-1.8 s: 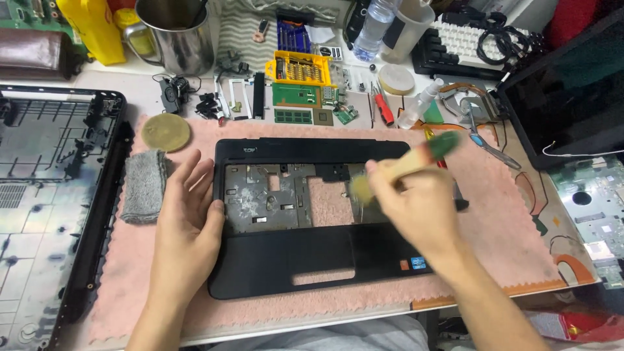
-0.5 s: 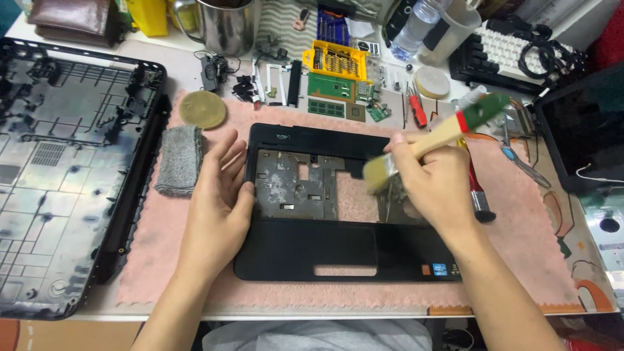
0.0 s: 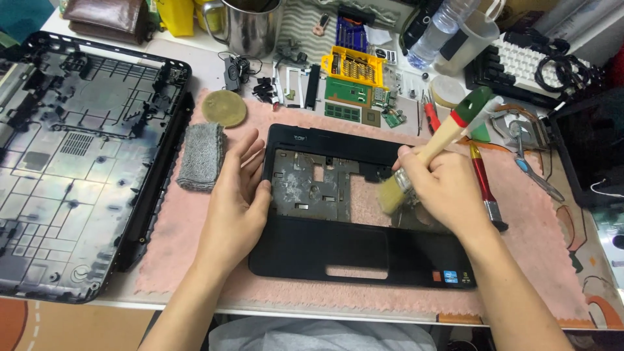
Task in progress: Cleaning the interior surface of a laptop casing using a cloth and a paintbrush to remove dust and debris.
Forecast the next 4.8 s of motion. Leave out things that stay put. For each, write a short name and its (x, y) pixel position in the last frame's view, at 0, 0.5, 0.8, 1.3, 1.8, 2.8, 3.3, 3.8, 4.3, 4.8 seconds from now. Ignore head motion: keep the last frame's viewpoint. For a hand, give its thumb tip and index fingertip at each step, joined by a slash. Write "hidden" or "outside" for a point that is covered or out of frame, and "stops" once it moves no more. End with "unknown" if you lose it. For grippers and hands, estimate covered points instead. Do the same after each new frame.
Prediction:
black laptop palmrest casing: (361, 206) (361, 206) (361, 206) (361, 206) (361, 206) (361, 206) (396, 185) (379, 205) (369, 216) (369, 216)
wooden paintbrush with green tip: (435, 148) (438, 154) (346, 218) (520, 258) (391, 265) (512, 220) (553, 209) (522, 223) (525, 215) (313, 233)
left hand: (267, 189)/(254, 130) (265, 183)/(253, 134) (265, 184)/(246, 138) (263, 183)/(244, 137) (262, 184)/(243, 136) (261, 179)/(253, 153) (265, 168)/(253, 122) (255, 188)/(251, 190) (232, 197)/(251, 191) (196, 222)/(231, 181)
right hand: (402, 156)/(398, 177) (396, 156)/(387, 165) (296, 218)/(291, 214) (471, 247)/(466, 246) (339, 255)/(329, 247) (488, 203)/(472, 232) (532, 176)/(505, 226) (480, 221)/(486, 211) (508, 181)/(487, 210) (274, 243)/(268, 238)

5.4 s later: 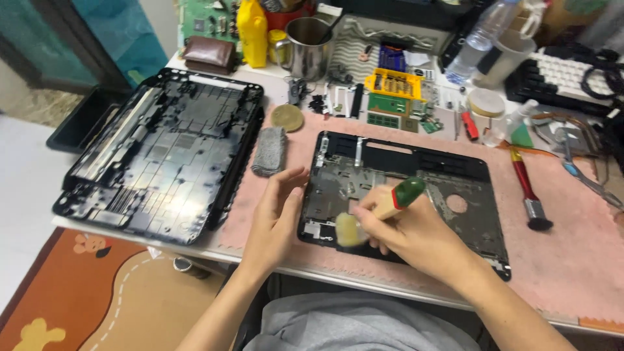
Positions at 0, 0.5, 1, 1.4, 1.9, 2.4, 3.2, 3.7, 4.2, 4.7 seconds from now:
wooden paintbrush with green tip: (380, 211) (421, 217) (404, 215) (463, 240) (508, 220) (534, 209) (474, 251) (425, 258) (467, 239) (454, 211)
left hand: (294, 195)/(303, 167) (310, 216)/(318, 179) (306, 219)/(319, 179) (306, 221)/(326, 182) (310, 223)/(321, 173) (307, 221)/(320, 173) (302, 221)/(320, 174) stops
right hand: (357, 208)/(362, 226) (392, 218)/(390, 235) (374, 219)/(375, 228) (441, 241)/(441, 249) (474, 220)/(461, 212) (502, 209)/(492, 213) (455, 255)/(439, 241) (407, 262)/(398, 247) (463, 255)/(452, 253) (417, 223)/(421, 229)

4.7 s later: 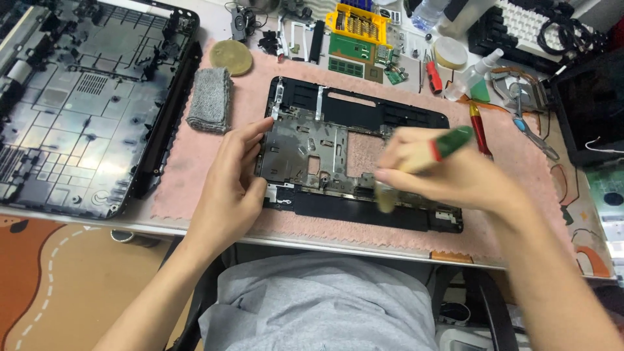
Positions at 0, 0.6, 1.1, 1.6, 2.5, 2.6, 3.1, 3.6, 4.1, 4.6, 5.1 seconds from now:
wooden paintbrush with green tip: (419, 166) (368, 154) (292, 120) (360, 136) (305, 128) (279, 120) (332, 70) (294, 68) (387, 96) (493, 126) (489, 144)
left hand: (250, 183)/(270, 123) (236, 160)/(250, 115) (217, 144)/(241, 110) (216, 139)/(237, 110) (210, 137)/(235, 110) (213, 137)/(236, 111) (213, 145)/(233, 106) (218, 144)/(234, 105) (282, 171)/(283, 146) (290, 171)/(287, 146) (400, 212)/(395, 187)
right hand: (380, 180)/(385, 185) (336, 171)/(360, 182) (251, 136)/(254, 146) (325, 157)/(343, 174) (289, 140)/(315, 153) (261, 128)/(287, 147) (304, 87)/(331, 109) (259, 58)/(263, 91) (357, 96)/(349, 107) (477, 116)/(471, 135) (461, 140)/(446, 145)

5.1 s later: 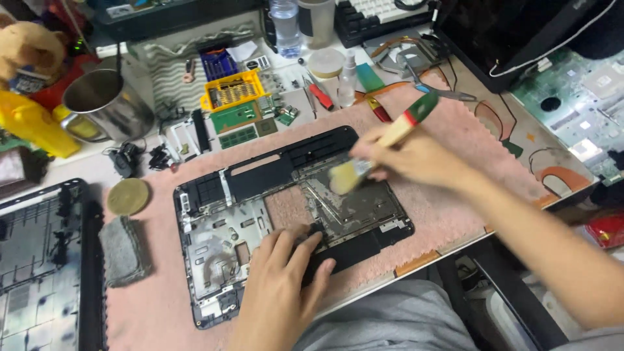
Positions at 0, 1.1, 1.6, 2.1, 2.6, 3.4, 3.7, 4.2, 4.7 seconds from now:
wooden paintbrush with green tip: (385, 142) (445, 176) (351, 126) (309, 132) (312, 104) (272, 128) (210, 152) (170, 158) (148, 168)
left hand: (332, 261)/(320, 235) (332, 262)/(317, 228) (333, 262)/(318, 229) (339, 267)/(327, 233) (343, 266)/(330, 232) (345, 272)/(330, 228) (351, 274)/(334, 229) (335, 235)/(334, 225) (335, 243)/(335, 223)
right hand: (359, 153)/(352, 161) (403, 191)/(395, 197) (318, 142)/(312, 141) (300, 139)/(301, 145) (301, 115)/(300, 126) (266, 142)/(283, 153) (185, 168)/(184, 176) (143, 183)/(141, 182) (125, 188)/(123, 193)

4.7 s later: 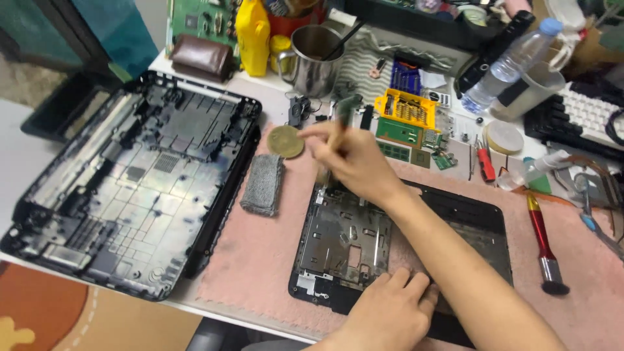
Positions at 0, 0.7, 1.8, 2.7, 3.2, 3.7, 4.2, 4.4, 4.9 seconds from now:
black laptop palmrest casing: (402, 252) (402, 252) (407, 268) (414, 239) (406, 245) (418, 246) (307, 203) (206, 169) (166, 177)
wooden paintbrush with green tip: (335, 139) (552, 279) (566, 314) (552, 288) (542, 285) (555, 270) (445, 159) (302, 62) (229, 79)
left hand: (424, 305)/(432, 287) (332, 227)/(307, 204) (325, 224)/(310, 227) (313, 230)/(303, 200) (311, 230)/(307, 210) (309, 234)/(305, 208) (148, 280)/(174, 270) (60, 282)/(93, 293) (88, 260)/(93, 298)
right hand: (311, 144)/(299, 144) (517, 255)/(521, 272) (524, 274)/(501, 283) (512, 273)/(511, 249) (510, 264)/(503, 254) (517, 264)/(516, 248) (406, 156)/(407, 146) (277, 74)/(285, 61) (195, 93)/(215, 77)

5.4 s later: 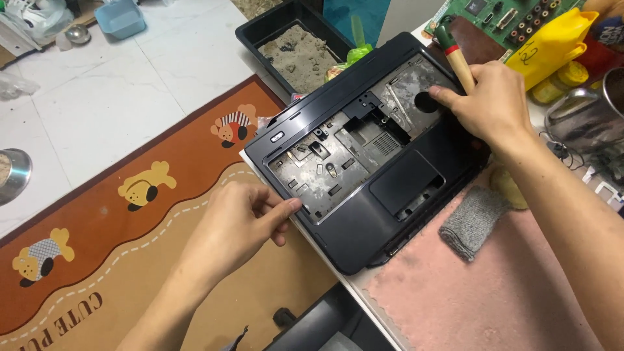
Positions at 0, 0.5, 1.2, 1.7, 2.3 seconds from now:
black laptop palmrest casing: (369, 151) (367, 153) (376, 156) (392, 154) (392, 154)
wooden paintbrush with green tip: (471, 88) (469, 101) (512, 138) (523, 238) hidden
left hand: (302, 200)/(281, 235) (300, 199)/(285, 232) (302, 195)/(288, 223) (375, 201)/(369, 197) (385, 199)/(383, 188)
right hand: (430, 88)/(473, 102) (432, 97)/(461, 103) (489, 132)/(507, 155) (519, 252)/(530, 208) (511, 116)/(473, 192)

